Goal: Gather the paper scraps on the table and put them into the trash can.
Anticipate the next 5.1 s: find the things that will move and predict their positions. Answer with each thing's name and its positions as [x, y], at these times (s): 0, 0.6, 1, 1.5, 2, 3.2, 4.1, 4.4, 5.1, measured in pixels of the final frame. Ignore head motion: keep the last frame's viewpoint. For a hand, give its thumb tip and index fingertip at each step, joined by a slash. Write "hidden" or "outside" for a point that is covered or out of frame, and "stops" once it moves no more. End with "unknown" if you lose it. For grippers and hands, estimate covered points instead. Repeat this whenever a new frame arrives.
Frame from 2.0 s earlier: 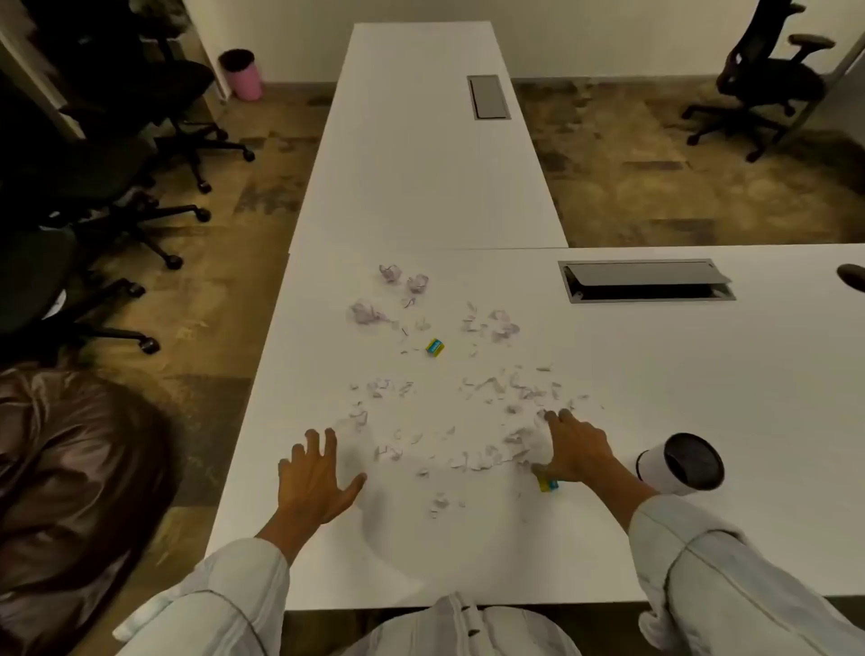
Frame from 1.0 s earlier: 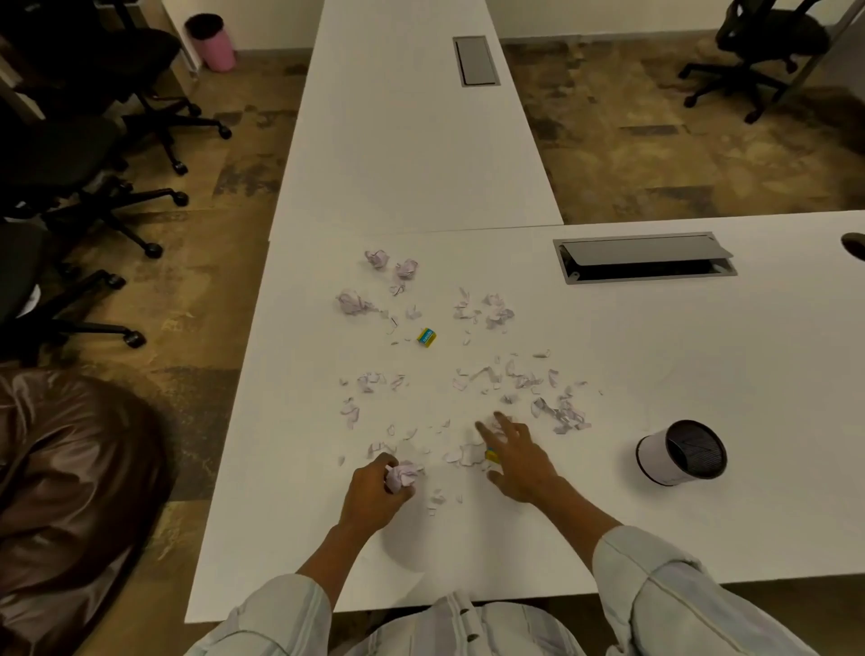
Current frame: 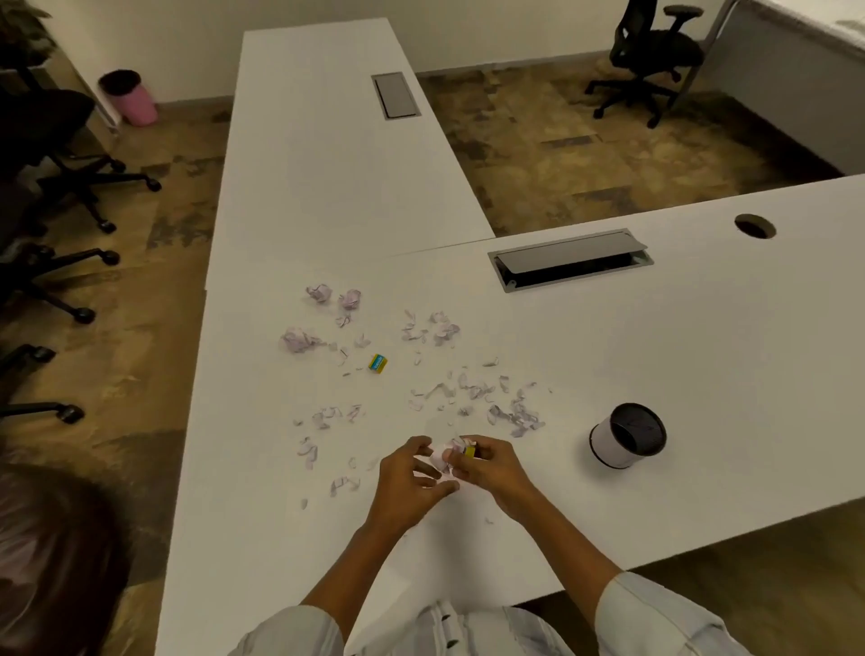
small yellow and blue packet: [470, 450] [654, 423] hidden hidden hidden hidden hidden hidden hidden
small yellow and blue packet: [378, 363] [378, 363] [378, 363] [378, 363] [378, 363] [408, 394] [544, 424] [671, 436] hidden
crumpled paper ball: [453, 453] [632, 423] hidden hidden hidden hidden hidden hidden hidden
large crumpled paper wad: [297, 341] [297, 341] [297, 341] [297, 341] [310, 342] [416, 392] [549, 402] [665, 414] [631, 430]
handful of torn paper scraps: [516, 415] [516, 415] [516, 415] [516, 415] [461, 396] hidden [461, 428] stops
left hand: [462, 482]/[436, 442] [418, 485]/[388, 442] [366, 483]/[320, 447] [327, 443]/[276, 409] [340, 357]/[294, 317] [411, 379]/[410, 374] [436, 413]/[405, 379] [444, 424]/[411, 392] [431, 431]/[403, 406]
right hand: [445, 452]/[448, 444] [625, 428]/[639, 415] [603, 411]/[619, 392] [466, 417]/[513, 392] [461, 395]/[512, 366] [430, 390]/[425, 384] [562, 387]/[543, 381] [685, 397]/[673, 397] [661, 400]/[658, 393]

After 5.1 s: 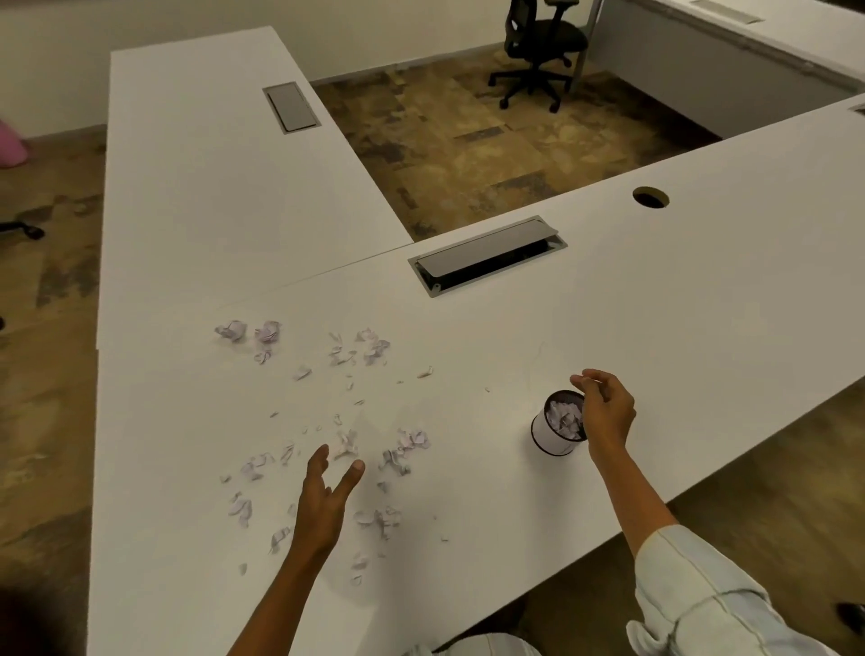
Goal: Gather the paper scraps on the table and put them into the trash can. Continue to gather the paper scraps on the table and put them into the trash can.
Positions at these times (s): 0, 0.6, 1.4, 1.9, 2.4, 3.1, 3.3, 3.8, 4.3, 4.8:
handful of torn paper scraps: [403, 450] [403, 450] [403, 450] [403, 450] [403, 450] [348, 518] [338, 509] [371, 462] [525, 407] [578, 387]
left hand: [360, 467]/[331, 443] [306, 557]/[243, 531] [305, 581]/[254, 567] [327, 631]/[295, 625] [275, 544]/[206, 501] [312, 540]/[314, 524] [309, 529]/[312, 523] [377, 486]/[377, 459] [371, 486]/[354, 445] [352, 496]/[331, 455]
right hand: [586, 384]/[582, 377] [469, 457]/[476, 431] [370, 524]/[390, 476] [341, 560]/[357, 500] [421, 459]/[430, 417] [380, 551]/[352, 525] [351, 493]/[340, 489] [372, 448]/[359, 457] [527, 382]/[519, 386] [567, 378]/[567, 403]

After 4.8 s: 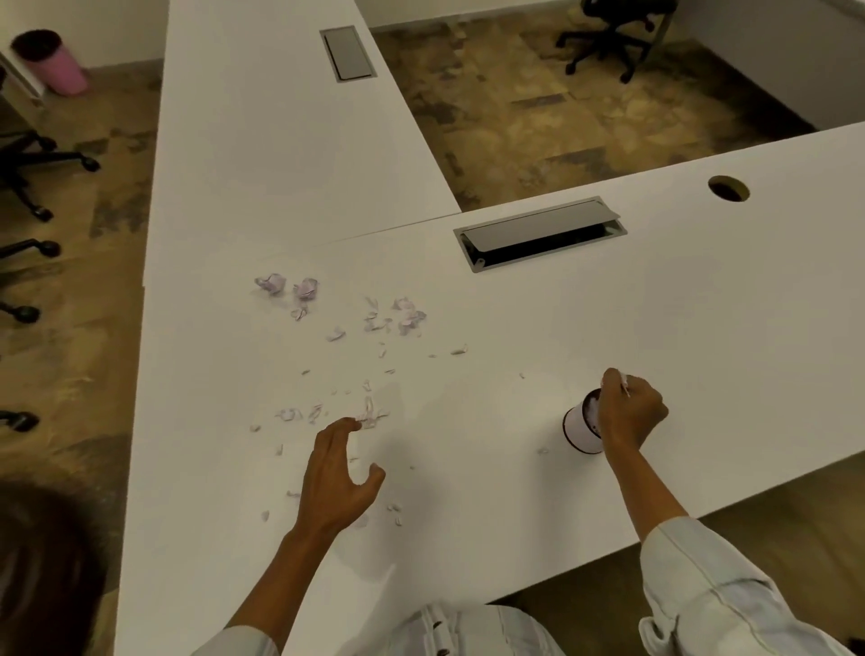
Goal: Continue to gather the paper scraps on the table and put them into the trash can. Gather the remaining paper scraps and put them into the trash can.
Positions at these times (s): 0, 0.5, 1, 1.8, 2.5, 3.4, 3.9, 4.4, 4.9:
small crumpled paper ball: [272, 284] [272, 284] [272, 284] [272, 284] hidden [334, 440] hidden hidden hidden
small crumpled paper ball: [307, 289] [307, 289] [307, 289] [307, 289] [318, 317] [357, 436] [434, 422] [582, 413] [619, 398]
handful of torn paper scraps: [622, 387] [594, 410] [608, 416] [608, 416] [608, 416] [608, 416] [608, 416] hidden hidden
left hand: [378, 466]/[361, 423] [346, 467]/[325, 427] [318, 462]/[232, 459] [289, 326]/[231, 302] [334, 323]/[329, 312] [335, 438]/[340, 422] [428, 429]/[431, 402] [528, 429]/[491, 375] [414, 460]/[387, 415]
right hand: [615, 377]/[611, 403] [608, 387]/[607, 397] [486, 379]/[516, 359] [386, 331]/[415, 298] [339, 361]/[339, 327] [382, 437]/[370, 442] [423, 410]/[412, 414] [567, 387]/[555, 390] [615, 385]/[612, 384]

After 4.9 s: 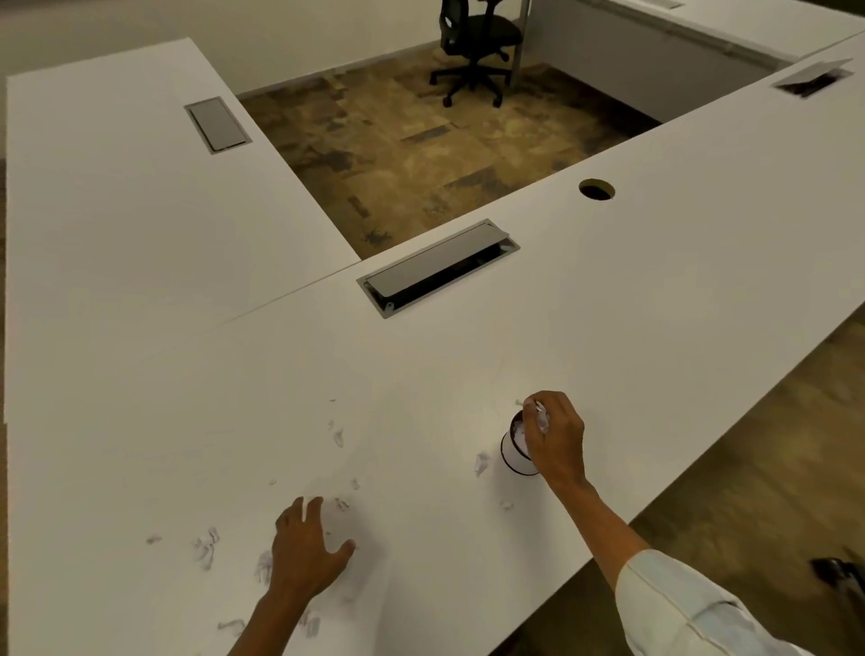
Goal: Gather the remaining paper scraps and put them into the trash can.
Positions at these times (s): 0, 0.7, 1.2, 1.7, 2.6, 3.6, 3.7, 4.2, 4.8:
pile of torn paper scraps: [266, 568] [266, 568] [266, 568] [266, 568] [266, 568] [266, 568] [266, 568] [291, 557] [270, 594]
left hand: [355, 540]/[318, 498] [334, 552]/[289, 510] [325, 564]/[280, 524] [296, 586]/[241, 551] outside/[208, 617] [207, 550]/[142, 528] [227, 549]/[165, 527] [257, 570]/[196, 520] [259, 651]/[171, 620]
right hand: [534, 404]/[530, 404] [518, 418]/[541, 384] [530, 424]/[521, 427] [500, 434]/[503, 432] [433, 479]/[468, 448] [311, 435]/[329, 400] [304, 455]/[323, 420] [258, 511]/[261, 467] [315, 530]/[315, 486]

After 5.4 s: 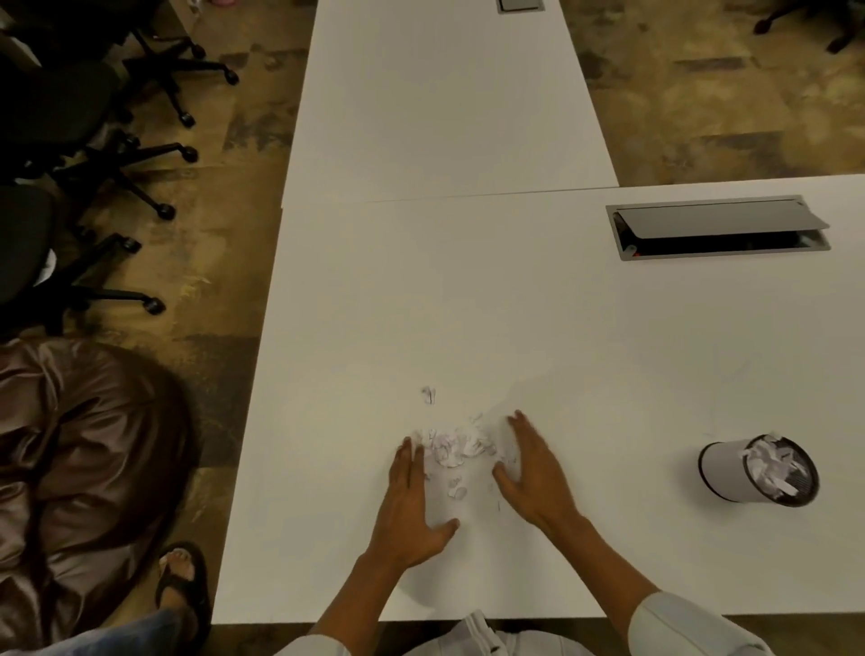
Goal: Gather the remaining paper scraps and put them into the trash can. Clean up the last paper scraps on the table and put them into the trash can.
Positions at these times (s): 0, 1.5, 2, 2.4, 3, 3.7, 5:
pile of torn paper scraps: [456, 444] [448, 454] [462, 446] [600, 432] [765, 448] [775, 466] [775, 466]
left hand: [464, 519]/[416, 443] [442, 463]/[452, 455] [437, 443]/[446, 443] [514, 403]/[519, 399] [741, 431]/[743, 430] [779, 451]/[781, 446] [427, 490]/[395, 415]
right hand: [494, 465]/[514, 416] [468, 486]/[452, 454] [481, 454]/[481, 445] [596, 435]/[597, 432] [776, 463]/[767, 455] outside [498, 447]/[501, 395]

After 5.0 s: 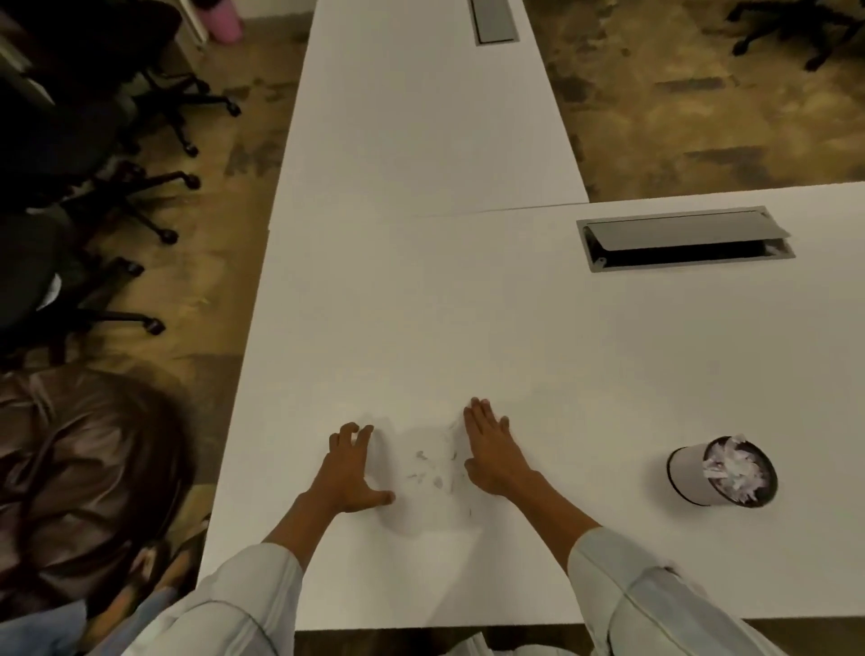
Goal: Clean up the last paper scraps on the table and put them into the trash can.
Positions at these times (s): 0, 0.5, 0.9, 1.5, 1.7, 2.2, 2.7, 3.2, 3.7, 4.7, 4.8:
pinch of tiny paper bits: [431, 472] [421, 461] [451, 480] [425, 465] [423, 473] [437, 483] [692, 490] [798, 451] hidden hidden hidden
left hand: [398, 497]/[370, 424] [420, 502]/[418, 442] [410, 497]/[441, 458] [418, 481]/[428, 444] [416, 482]/[428, 472] [419, 489]/[425, 494] [527, 454]/[539, 454] [740, 459]/[743, 438] [545, 425]/[545, 406] [360, 469]/[357, 462] [361, 470]/[358, 463]
right hand: [470, 455]/[473, 403] [457, 511]/[440, 459] [464, 528]/[471, 474] [430, 499]/[430, 453] [442, 553]/[426, 506] [458, 492]/[449, 507] [660, 488]/[668, 480] [771, 460]/[757, 451] [757, 452]/[757, 440] [430, 553]/[422, 524] [436, 506]/[429, 495]

